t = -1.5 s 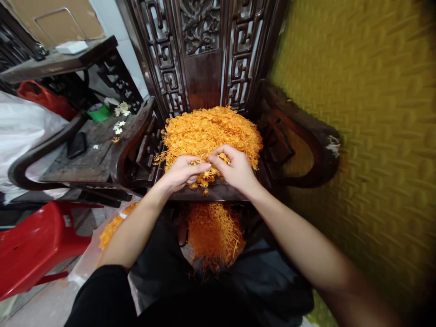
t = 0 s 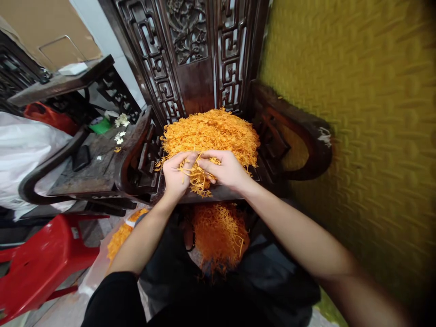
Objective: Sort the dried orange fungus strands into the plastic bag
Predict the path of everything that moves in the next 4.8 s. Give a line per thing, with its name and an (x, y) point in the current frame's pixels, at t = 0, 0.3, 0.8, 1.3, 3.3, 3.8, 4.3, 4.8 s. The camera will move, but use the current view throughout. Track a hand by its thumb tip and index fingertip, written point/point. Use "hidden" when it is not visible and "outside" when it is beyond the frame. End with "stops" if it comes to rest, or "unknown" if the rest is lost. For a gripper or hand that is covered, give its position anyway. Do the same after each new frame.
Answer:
handful of orange fungus strands: (200, 174) (205, 170) (283, 134) (263, 146) hidden hidden hidden hidden
bare orange stems: hidden (181, 173) (187, 193) hidden hidden hidden hidden hidden
left hand: (196, 153)/(199, 158) (165, 140)/(172, 148) (192, 174)/(194, 179) (214, 209)/(211, 209) (123, 241)/(122, 241) (120, 245)/(115, 244) (119, 237)/(123, 230) (196, 139)/(188, 132)
right hand: (195, 162)/(194, 164) (192, 166)/(204, 170) (282, 113)/(278, 139) (258, 122)/(258, 140) (98, 244)/(105, 229) (203, 160)/(206, 158) (209, 136)/(209, 135) (209, 146)/(206, 145)

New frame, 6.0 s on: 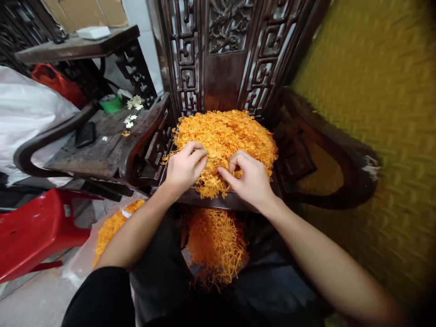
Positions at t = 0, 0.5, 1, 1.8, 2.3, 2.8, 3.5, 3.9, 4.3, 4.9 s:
tangled clump of orange fungus strands: (211, 174) (268, 143) (209, 174) (220, 189) (219, 193) (221, 198) (213, 195) (212, 179) stops
left hand: (204, 155)/(207, 154) (173, 151)/(180, 150) (208, 150)/(210, 152) (217, 163)/(211, 172) (222, 174)/(216, 179) (230, 179)/(216, 185) (221, 172)/(213, 176) (207, 155)/(202, 162) (209, 156)/(202, 164) (204, 150)/(201, 158)
right hand: (224, 168)/(232, 174) (271, 144)/(277, 148) (225, 180)/(211, 180) (266, 133)/(270, 140) (275, 129)/(265, 140) (233, 151)/(237, 162) (218, 176)/(212, 168) (235, 153)/(227, 154) (263, 136)/(265, 146) (276, 132)/(262, 148)

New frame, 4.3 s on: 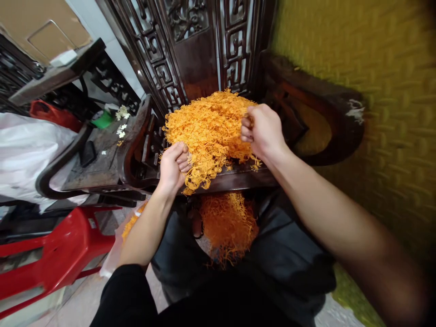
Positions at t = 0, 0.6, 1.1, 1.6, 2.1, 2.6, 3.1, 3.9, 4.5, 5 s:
tangled clump of orange fungus strands: (199, 169) (199, 167) (202, 167) (204, 167) (193, 160) (203, 164) (198, 160) (194, 164) (202, 165) (206, 165)
left hand: (190, 145)/(186, 154) (186, 141)/(184, 149) (188, 140)/(189, 143) (200, 144)/(193, 144) (174, 135)/(167, 138) (189, 139)/(183, 142) (193, 142)/(187, 142) (174, 145)/(169, 144) (208, 163)/(203, 161) (207, 163)/(204, 163)
right hand: (237, 113)/(243, 122) (244, 105)/(239, 125) (215, 158)/(203, 150) (206, 156)/(200, 155) (226, 136)/(222, 135) (209, 137)/(209, 153) (196, 158)/(197, 157) (203, 149)/(205, 159) (205, 143)/(209, 150) (208, 142)/(210, 151)

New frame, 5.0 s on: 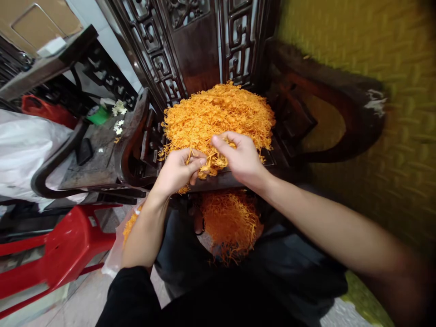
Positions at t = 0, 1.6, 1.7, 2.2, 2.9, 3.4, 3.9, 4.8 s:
tangled clump of orange fungus strands: (208, 163) (193, 165) (197, 162) (210, 160) (209, 162) (207, 161) (144, 134) (234, 226)
small handful of orange fungus tips: hidden hidden hidden hidden hidden (232, 157) (283, 105) (213, 164)
left hand: (210, 160)/(206, 161) (196, 150)/(191, 156) (193, 145)/(189, 152) (215, 148)/(210, 153) (188, 138)/(192, 136) (203, 133)/(199, 140) (168, 136)/(163, 140) (238, 213)/(246, 215)
right hand: (210, 138)/(212, 147) (225, 114)/(220, 124) (221, 119)/(216, 130) (205, 158)/(214, 169) (222, 164)/(235, 176) (223, 155)/(212, 152) (260, 100)/(256, 114) (200, 144)/(213, 165)

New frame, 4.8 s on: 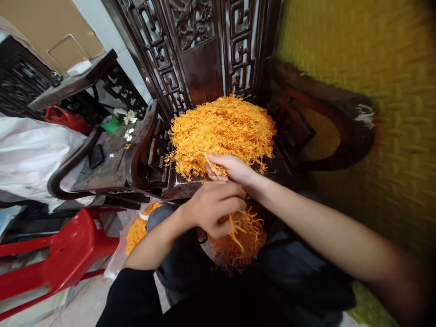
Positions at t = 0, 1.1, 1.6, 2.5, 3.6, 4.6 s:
branching clump of orange fungus strands: hidden (201, 172) (192, 162) (164, 151) (143, 145) (198, 173)
small handful of orange fungus tips: (217, 169) (242, 155) (232, 164) (261, 138) (220, 178) (231, 151)
left hand: (240, 215)/(247, 217) (198, 162)/(198, 159) (202, 160)/(200, 172) (175, 153)/(165, 175) (146, 143)/(148, 164) (196, 160)/(178, 175)
right hand: (205, 151)/(217, 170) (230, 144)/(228, 144) (219, 150)/(228, 163) (261, 108)/(245, 128) (211, 174)/(212, 177) (227, 129)/(221, 136)

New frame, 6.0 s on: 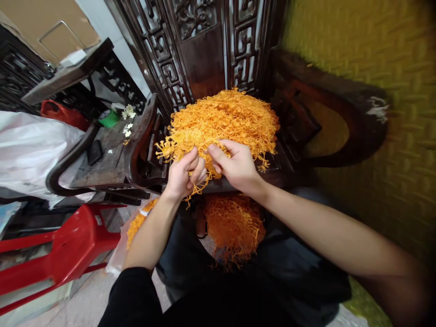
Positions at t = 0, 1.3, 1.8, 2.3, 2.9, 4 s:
branching clump of orange fungus strands: (187, 154) hidden (227, 155) (208, 167) (199, 170) (208, 176)
small handful of orange fungus tips: (219, 156) (117, 235) hidden hidden hidden hidden
right hand: (208, 146)/(215, 162) (116, 242)/(126, 235) (140, 232)/(136, 228) unknown

